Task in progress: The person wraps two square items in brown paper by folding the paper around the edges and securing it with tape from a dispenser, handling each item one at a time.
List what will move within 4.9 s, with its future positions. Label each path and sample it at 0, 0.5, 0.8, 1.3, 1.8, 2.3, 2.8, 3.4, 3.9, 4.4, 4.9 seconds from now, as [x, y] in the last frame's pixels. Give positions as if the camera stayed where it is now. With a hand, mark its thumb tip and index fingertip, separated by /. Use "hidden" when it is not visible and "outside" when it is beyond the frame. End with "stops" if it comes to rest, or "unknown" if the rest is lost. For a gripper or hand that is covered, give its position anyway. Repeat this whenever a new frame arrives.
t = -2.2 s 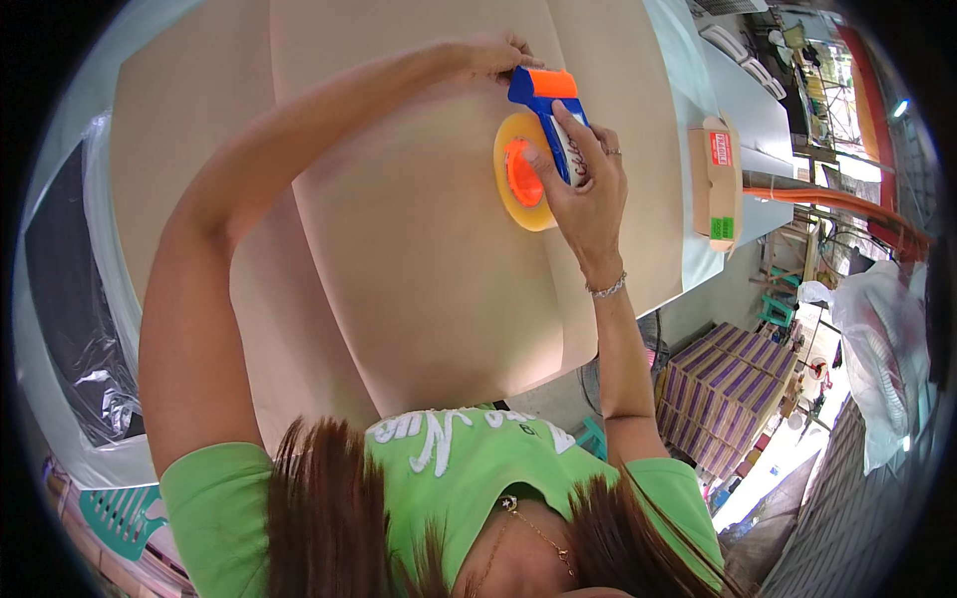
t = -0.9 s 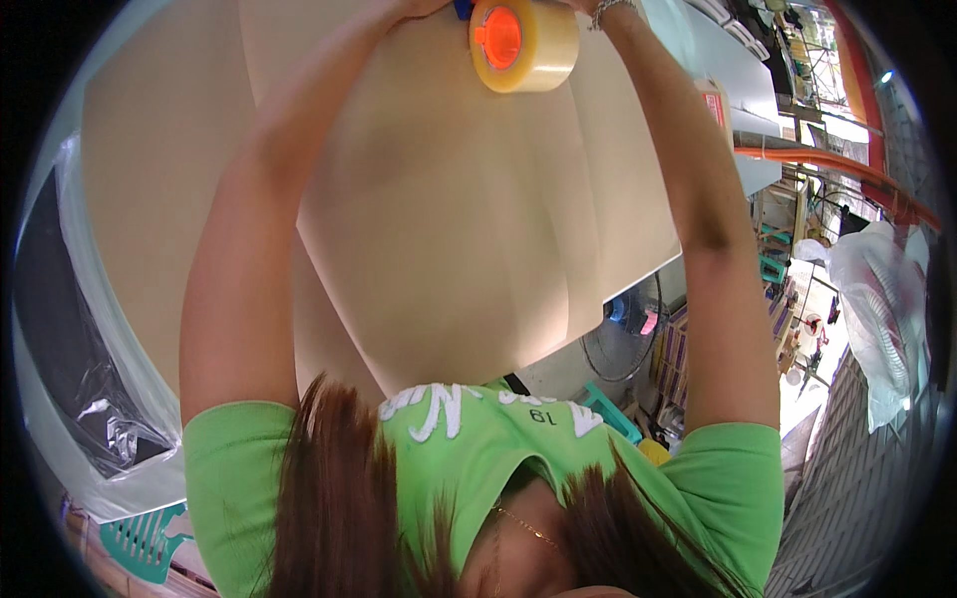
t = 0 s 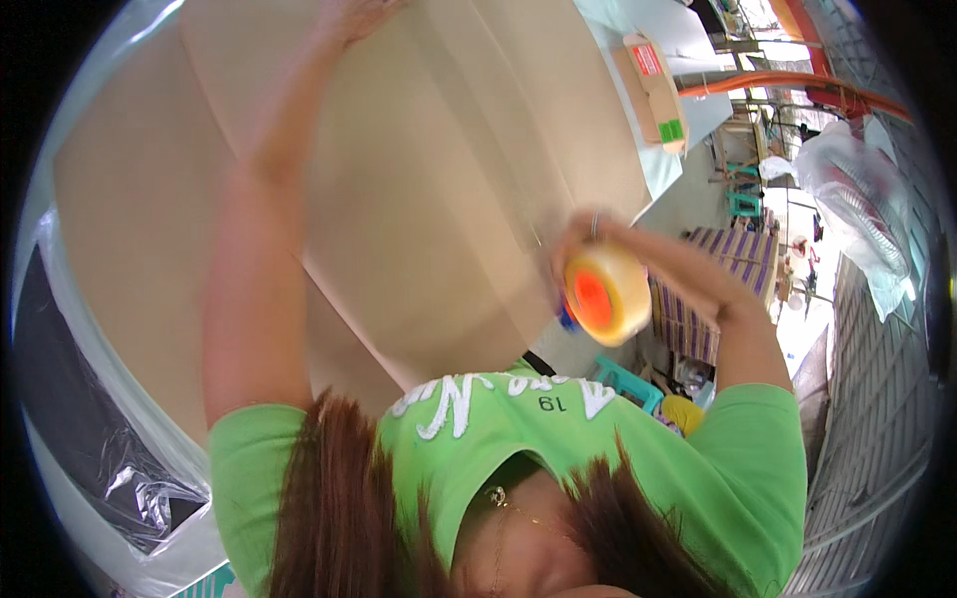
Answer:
blue and orange tape dispenser: [603, 293] [640, 227] [596, 136] [606, 147] stops
item wrapped in brown paper: [404, 164] [404, 164] [404, 164] [428, 225] [430, 233] [433, 234] [439, 238] [442, 246] [442, 234] stops
right hand: [558, 281]/[567, 288] [663, 206]/[645, 200] [627, 130]/[616, 118] [567, 211]/[545, 197] [538, 225]/[531, 205] [535, 210]/[529, 179] [544, 246]/[545, 218] [541, 271]/[512, 247] [549, 328]/[537, 318] [537, 230]/[529, 254] [506, 159]/[501, 127]

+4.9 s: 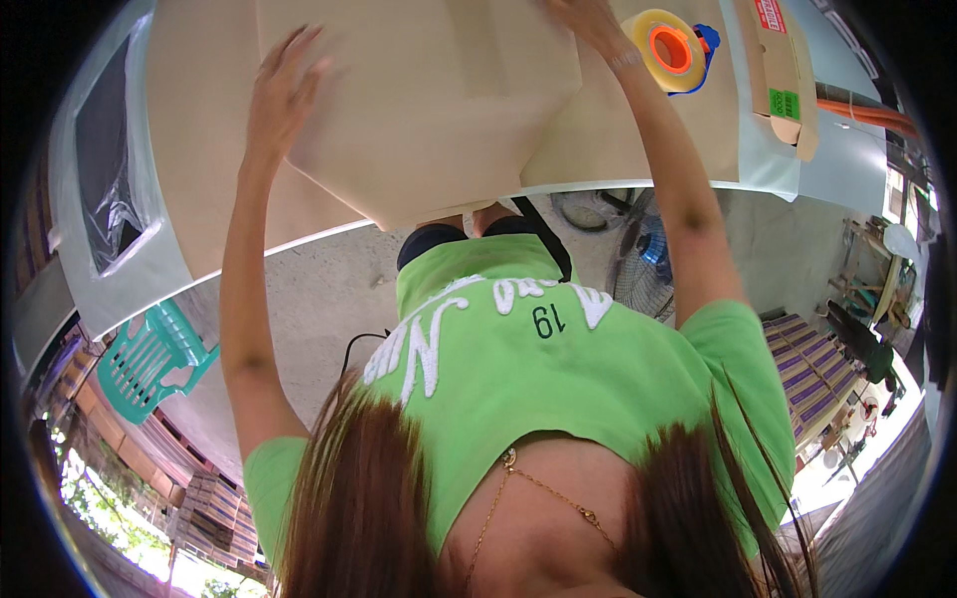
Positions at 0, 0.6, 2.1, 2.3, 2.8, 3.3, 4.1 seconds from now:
item wrapped in brown paper: [423, 75] [423, 64] [410, 71] [411, 72] [423, 49] [405, 48] [413, 52]
left hand: [330, 62]/[318, 24] [401, 139]/[394, 60] [386, 206]/[378, 145] [393, 196]/[401, 149] [369, 136]/[360, 121] [378, 104]/[370, 100] [388, 79]/[383, 75]
right hand: [511, 11]/outside [509, 117]/[486, 47] [474, 118]/[450, 51] [474, 113]/[452, 47] [555, 98]/[534, 44] [583, 95]/[571, 53] [600, 96]/[589, 49]

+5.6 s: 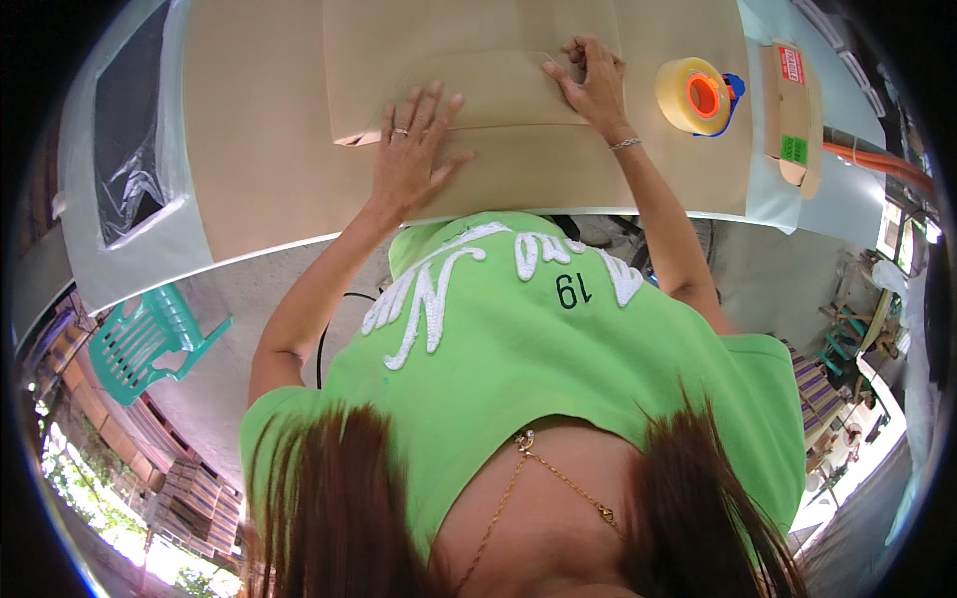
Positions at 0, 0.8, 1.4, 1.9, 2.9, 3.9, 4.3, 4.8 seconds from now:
blue and orange tape dispenser: [698, 97] [690, 89] [415, 0] [354, 63] [663, 77] [694, 86] [754, 114] [709, 120]
item wrapped in brown paper: [471, 57] [506, 29] outside outside [495, 9] outside outside outside
left hand: [471, 155]/[459, 98] [477, 92]/[427, 64] [447, 64]/[392, 67] [436, 85]/[385, 92] [437, 87]/[387, 95] [597, 67]/[571, 32] [410, 52]/[376, 36] [342, 116]/[323, 100]
right hand: [548, 61]/[566, 52] [696, 91]/[702, 85] outside [332, 101]/[299, 85] [627, 61]/[603, 39] [652, 61]/[624, 40] [730, 66]/[716, 64] [744, 104]/[749, 95]

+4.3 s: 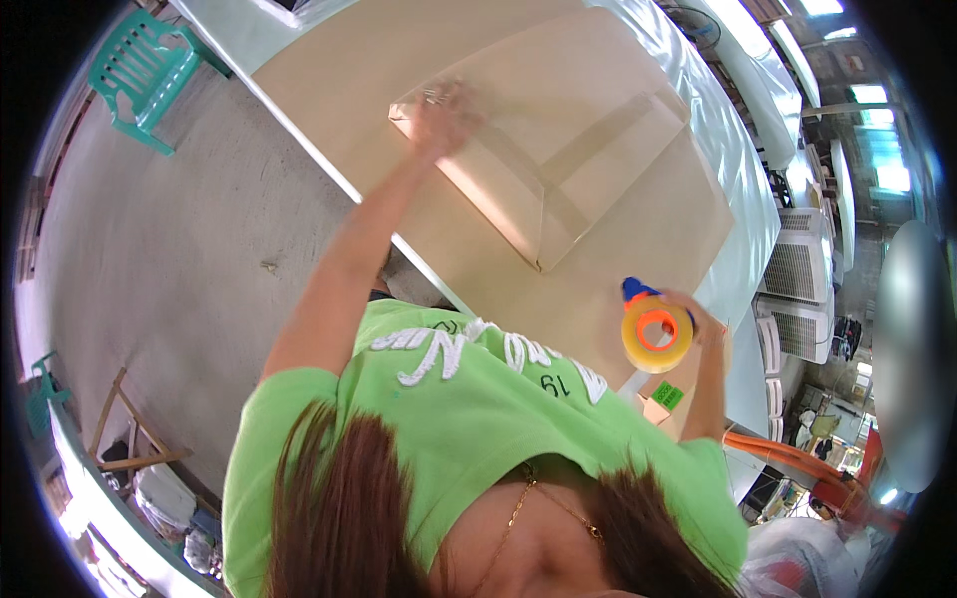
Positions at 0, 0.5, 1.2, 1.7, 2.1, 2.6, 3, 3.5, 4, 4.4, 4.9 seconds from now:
blue and orange tape dispenser: [655, 327] [606, 327] stops
item wrapped in brown paper: [550, 127] [547, 125] [569, 133] [540, 88] [549, 125] [548, 115] [549, 124] [517, 125] [510, 134] [509, 132] [505, 142]
left hand: [487, 124]/[486, 97] [414, 110]/[418, 92] [521, 53]/[525, 52] [428, 68]/[426, 78] [432, 144]/[439, 151] [464, 135]/[461, 149] [434, 93]/[428, 104] [494, 28]/[478, 19] [372, 94]/[435, 82] [377, 104]/[440, 94] [402, 108]/[448, 93]
right hand: [662, 303]/[652, 300] [651, 346]/[660, 345] [538, 211]/[559, 230] [586, 154]/[592, 151] [633, 122]/[638, 119] [628, 89]/[627, 96] [639, 119]/[638, 134] [579, 191]/[584, 207] [560, 256]/[565, 195] [554, 256]/[548, 194] [561, 239]/[556, 198]

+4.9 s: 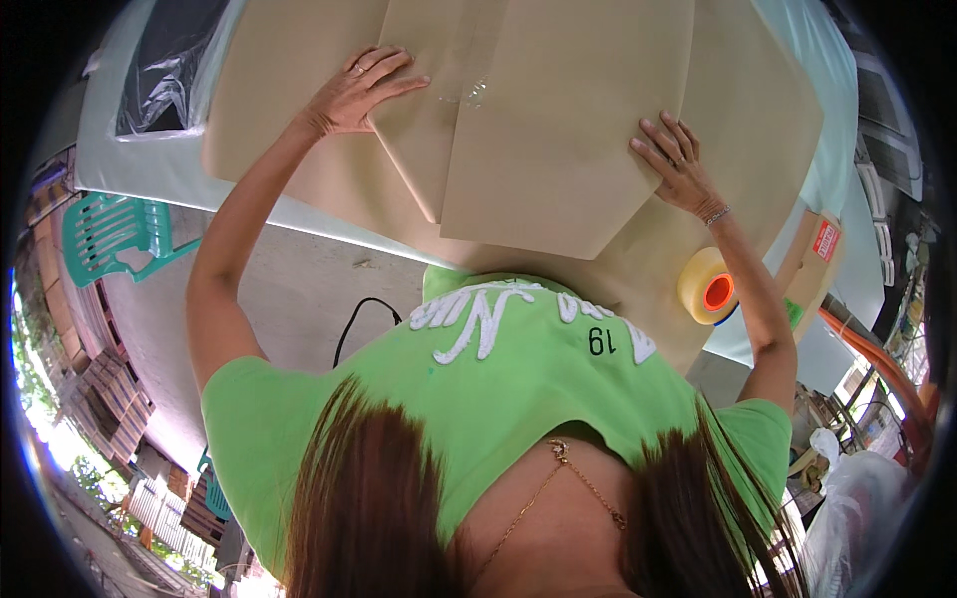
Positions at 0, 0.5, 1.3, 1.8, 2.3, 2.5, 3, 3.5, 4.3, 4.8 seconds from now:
item wrapped in brown paper: [531, 90] [524, 85] [529, 79] [518, 71] [526, 63] [518, 61] [523, 93] [537, 51] [541, 57] [533, 70]
left hand: [387, 122]/[425, 77] [407, 135]/[365, 102] [402, 197]/[419, 153] [446, 232]/[445, 200] [362, 125]/[384, 137] [372, 89]/[379, 113] [421, 155]/[424, 171] [387, 55]/[384, 59] [556, 78]/[581, 39] outside
right hand: [648, 171]/[628, 138] [614, 176]/[667, 160] [598, 232]/[587, 196] [509, 259]/[499, 222] [630, 211]/[620, 201] [645, 150]/[621, 155] [592, 198]/[569, 194] [696, 126]/[684, 136] [587, 54]/[585, 17] outside

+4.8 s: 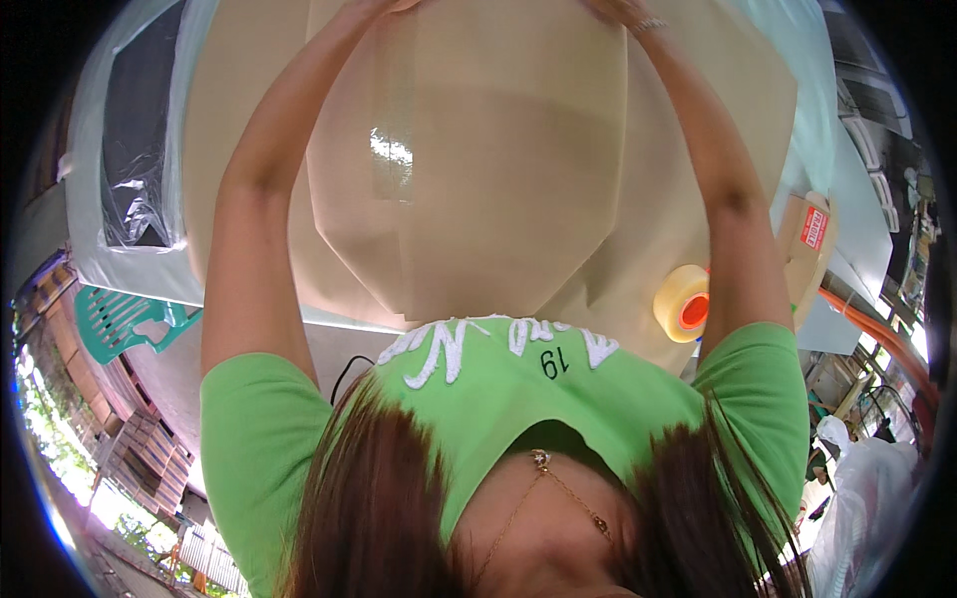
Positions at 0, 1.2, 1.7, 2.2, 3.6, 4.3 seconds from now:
item wrapped in brown paper: [467, 127] [466, 148] [464, 139] [449, 155] [440, 150] [475, 143]
right hand: [544, 2]/outside [546, 236]/[527, 171] [474, 209]/[484, 133] [481, 208]/[476, 137] [493, 201]/[487, 149] [608, 226]/[627, 189]

